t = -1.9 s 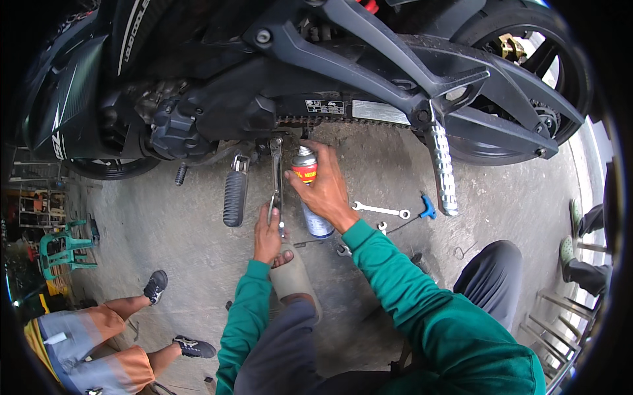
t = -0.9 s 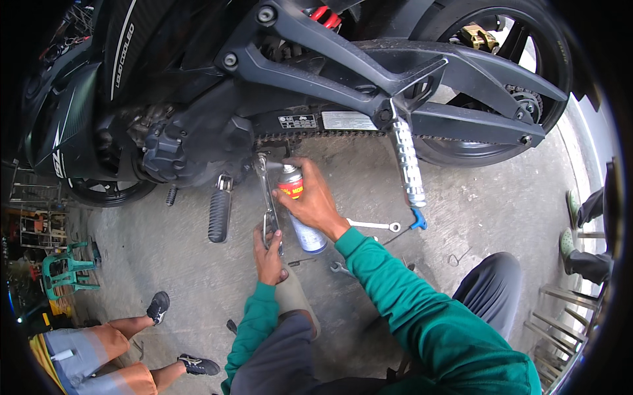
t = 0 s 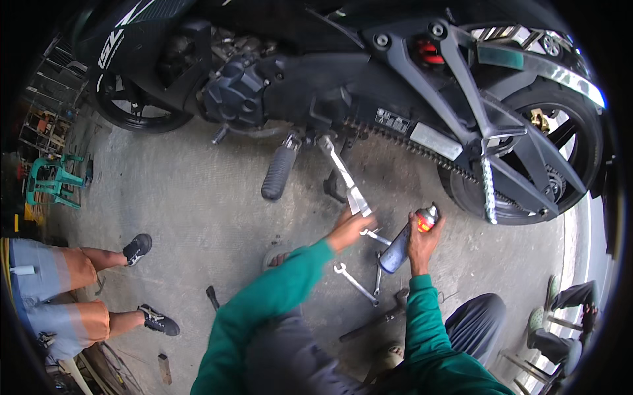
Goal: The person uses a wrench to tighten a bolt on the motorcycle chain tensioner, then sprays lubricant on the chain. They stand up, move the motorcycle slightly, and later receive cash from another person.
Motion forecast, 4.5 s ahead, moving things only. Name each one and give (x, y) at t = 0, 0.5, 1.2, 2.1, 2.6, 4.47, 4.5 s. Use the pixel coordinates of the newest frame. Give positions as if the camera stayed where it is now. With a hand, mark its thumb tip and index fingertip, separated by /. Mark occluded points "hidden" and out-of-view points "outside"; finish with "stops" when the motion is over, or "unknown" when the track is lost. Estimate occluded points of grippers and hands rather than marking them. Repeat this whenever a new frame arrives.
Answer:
aerosol lubricant can: (408, 240) (420, 246) (400, 247) hidden hidden (343, 356) (343, 356)
chrome side stand: (346, 178) (371, 160) (373, 154) (383, 178) (251, 191) stops
blue T-handle hex key: (426, 247) (426, 247) (426, 247) (426, 247) (426, 247) (422, 259) (422, 258)
metal spring with long hook: (303, 249) (303, 249) (303, 249) (303, 249) (303, 249) (252, 297) (243, 300)
left hand: (368, 216)/(371, 206) (408, 188)/(412, 190) (420, 178)/(421, 176) (403, 224)/(400, 220) (273, 248)/(256, 225) (248, 309)/(246, 293) (234, 317)/(231, 300)
right hand: (414, 216)/(434, 207) (427, 222)/(448, 214) (403, 228)/(429, 218) (351, 327)/(343, 306) (311, 345)/(295, 320) (429, 258)/(429, 251) (429, 258)/(429, 252)

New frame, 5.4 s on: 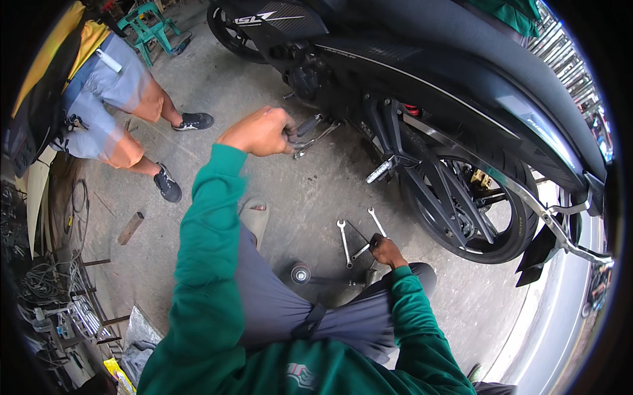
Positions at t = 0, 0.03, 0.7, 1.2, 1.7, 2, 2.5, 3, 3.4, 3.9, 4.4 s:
blue T-handle hex key: (369, 240) (368, 241) (349, 231) (377, 248) (340, 238) (351, 246) (351, 232) (341, 233) (347, 232) (354, 230) (360, 228)
metal spring with long hook: (293, 144) (291, 148) (278, 160) (324, 152) (303, 155) (343, 183) (342, 188) (336, 188) (335, 188) (331, 188) (337, 188)
left hand: (287, 149)/(288, 137) (283, 152)/(284, 140) (272, 166)/(269, 156) (323, 155)/(323, 155) (311, 163)/(305, 159) (343, 190)/(339, 187) (345, 194)/(341, 193) (338, 191)/(336, 193) (336, 190)/(335, 190) (334, 190)/(333, 188) (341, 189)/(337, 191)
right hand: (372, 247)/(372, 243) (371, 245)/(371, 242) (352, 241)/(350, 231) (372, 257)/(377, 245) (341, 263)/(346, 253) (356, 265)/(361, 261) (360, 246)/(361, 245) (350, 244)/(351, 243) (347, 247)/(348, 245) (358, 237)/(359, 234) (373, 236)/(376, 236)

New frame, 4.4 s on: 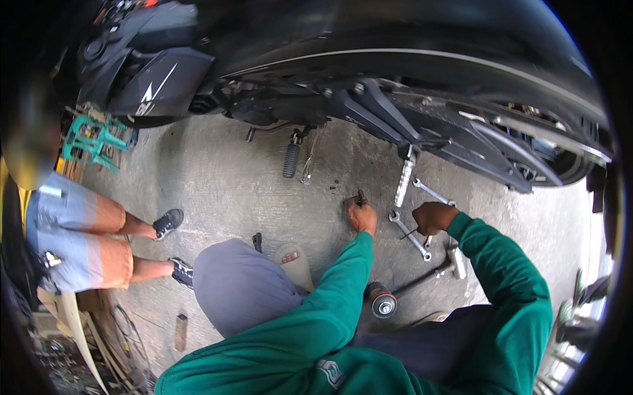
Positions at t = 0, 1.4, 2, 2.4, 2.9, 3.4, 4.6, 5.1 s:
chrome side stand: (312, 158) (312, 158) (312, 158) (312, 158) (312, 158) (312, 158) (314, 131) (316, 130)
blue T-handle hex key: (411, 231) (421, 229) (420, 234) (418, 232) (418, 230) (416, 229) (315, 129) (328, 130)
metal spring with long hook: (360, 197) (367, 202) (324, 138) (316, 123) (313, 112) hidden hidden hidden
left hand: (364, 196)/(360, 199) (368, 202)/(366, 203) (331, 143)/(332, 144) (326, 119)/(321, 120) (326, 113)/(318, 114) (324, 118)/(318, 119) (318, 145)/(307, 138) (316, 157)/(311, 150)
right hand: (425, 228)/(427, 226) (430, 224)/(435, 221) (429, 233)/(434, 228) (428, 230)/(433, 225) (428, 234)/(432, 228) (427, 231)/(428, 227) (338, 126)/(339, 124) (344, 137)/(344, 133)

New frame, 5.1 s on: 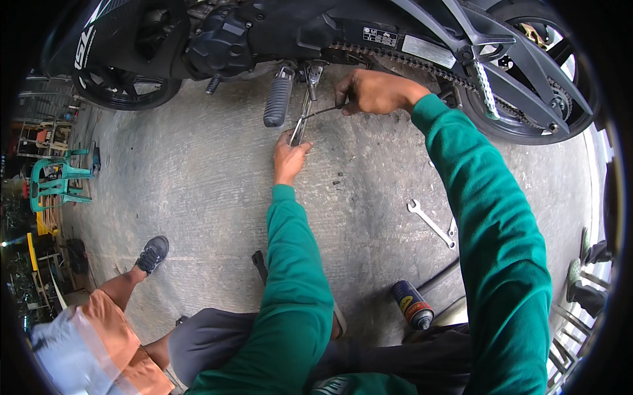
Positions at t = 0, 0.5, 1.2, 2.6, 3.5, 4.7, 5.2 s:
chrome side stand: (305, 109) (307, 105) (307, 104) (400, 101) (412, 67) outside hidden
blue T-handle hex key: (337, 106) (335, 151) hidden (356, 219) (392, 229) stops
left hand: (309, 143)/(299, 135) (303, 149)/(279, 130) (297, 153)/(275, 130) (435, 110)/(391, 110) (290, 108)/(307, 117) unknown
right hand: (348, 113)/(346, 107) (331, 153)/(330, 141) (311, 169)/(309, 147) (371, 257)/(364, 240) (394, 116)/(401, 90) (310, 258)/(300, 245) (307, 240)/(287, 223)

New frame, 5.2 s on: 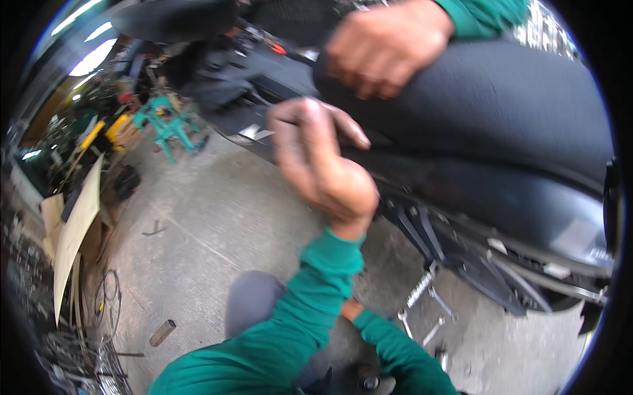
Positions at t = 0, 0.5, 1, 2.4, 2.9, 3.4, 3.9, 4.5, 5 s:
black Yamaha motorcycle: (396, 158) (396, 158) (396, 158) (358, 173) (363, 154) (366, 144) (367, 137) (360, 139) (355, 140)
left hand: (300, 103)/(321, 106) (355, 74)/(350, 105) (189, 184)/(167, 206) (138, 115)/(140, 117) (125, 100)/(129, 101) (127, 88)/(128, 88) stops
right hand: (318, 304)/(314, 291) (343, 318)/(348, 312) (479, 374)/(487, 372) unknown

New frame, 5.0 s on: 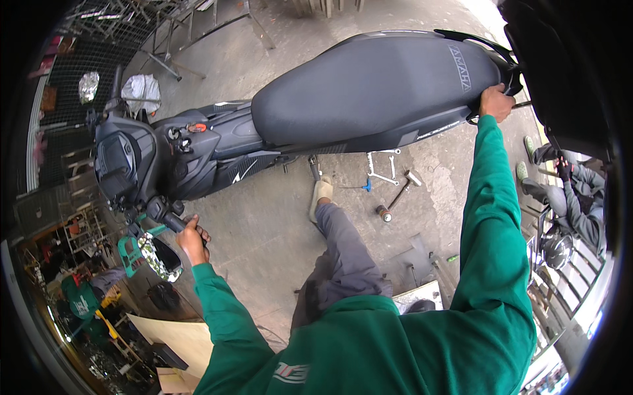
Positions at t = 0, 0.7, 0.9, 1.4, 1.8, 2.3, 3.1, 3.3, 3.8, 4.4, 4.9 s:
left hand: (196, 217)/(195, 217) (214, 220)/(212, 216) (216, 213)/(214, 213) (243, 195)/(242, 194) (261, 280)/(260, 274) (207, 295)/(210, 292) (158, 278)/(161, 280) (135, 266)/(136, 266) (135, 249)/(134, 250) (118, 219)/(118, 219) (120, 227)/(121, 226)
right hand: (501, 84)/(506, 101) (501, 95)/(507, 111) (498, 95)/(509, 113) (482, 93)/(485, 101) (443, 214)/(451, 209) (340, 269)/(348, 265) (268, 287)/(270, 283) (226, 275)/(231, 275) (190, 265)/(195, 270) (177, 292)/(181, 297) (174, 267)/(179, 269)

